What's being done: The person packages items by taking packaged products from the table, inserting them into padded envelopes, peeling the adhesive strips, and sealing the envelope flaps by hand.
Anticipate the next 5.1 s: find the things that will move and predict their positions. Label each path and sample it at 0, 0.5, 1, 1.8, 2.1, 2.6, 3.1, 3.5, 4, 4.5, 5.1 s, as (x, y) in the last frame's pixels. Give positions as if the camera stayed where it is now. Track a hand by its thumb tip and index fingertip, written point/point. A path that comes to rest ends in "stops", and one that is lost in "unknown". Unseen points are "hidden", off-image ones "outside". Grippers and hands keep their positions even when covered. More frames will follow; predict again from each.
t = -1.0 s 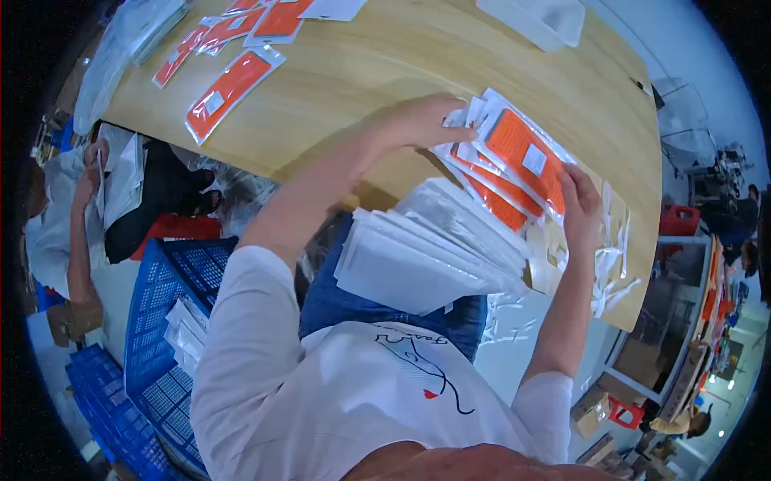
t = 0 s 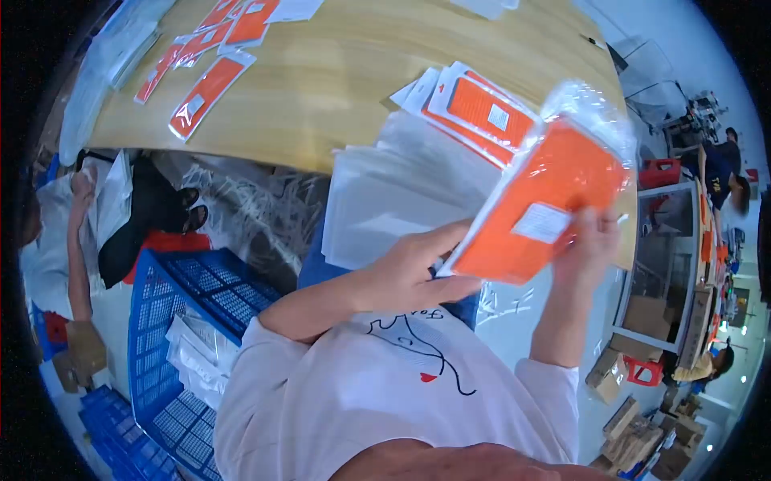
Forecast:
orange product in clear packaging: (545, 198) (504, 263) (486, 175) (409, 258) hidden hidden hidden hidden hidden hidden hidden
white padded envelope: (392, 220) (388, 220) (422, 232) (433, 246) (426, 248) (414, 266) (423, 237) (415, 248) stops
white adhesive backing strip: hidden hidden hidden (429, 216) (428, 239) (386, 233) (544, 210) hidden hidden hidden hidden
left hand: (466, 271)/(474, 232) (415, 269)/(424, 254) (393, 242)/(398, 231) (376, 219)/(396, 226) (377, 231)/(391, 239) (407, 246)/(403, 244) (382, 227)/(375, 233) (367, 232)/(378, 220) (362, 247)/(379, 227) (372, 233)/(377, 217) (384, 233)/(384, 213)
right hand: (593, 203)/(595, 188) (548, 277)/(555, 248) (573, 196)/(590, 167) (433, 284)/(431, 259) (416, 286)/(416, 264) (401, 252)/(393, 232) (553, 235)/(551, 222) (481, 237)/(478, 231) (489, 236)/(491, 219) (471, 245)/(478, 222) (469, 245)/(467, 233)

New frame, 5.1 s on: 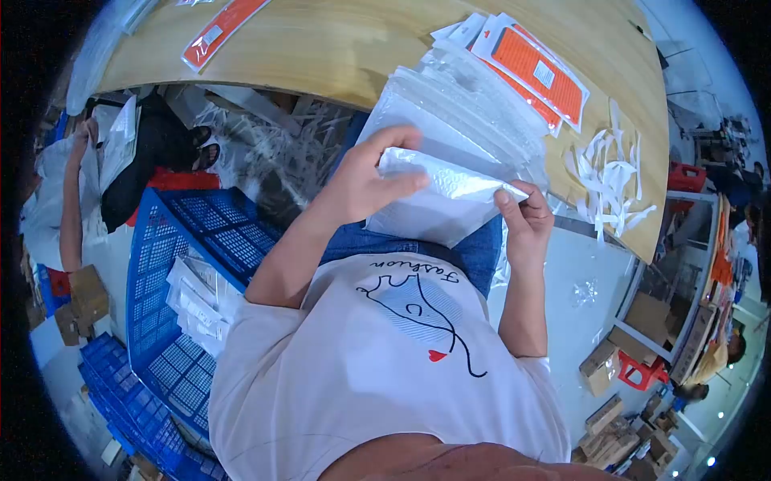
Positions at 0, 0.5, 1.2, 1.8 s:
white padded envelope: (442, 197) (443, 199) (440, 203) (135, 290)
left hand: (413, 170)/(416, 149) (411, 174)/(416, 164) (419, 184)/(419, 164) (113, 317)/(107, 308)
right hand: (504, 200)/(504, 187) (517, 197)/(519, 184) (492, 201)/(500, 187) (534, 59)/(541, 40)

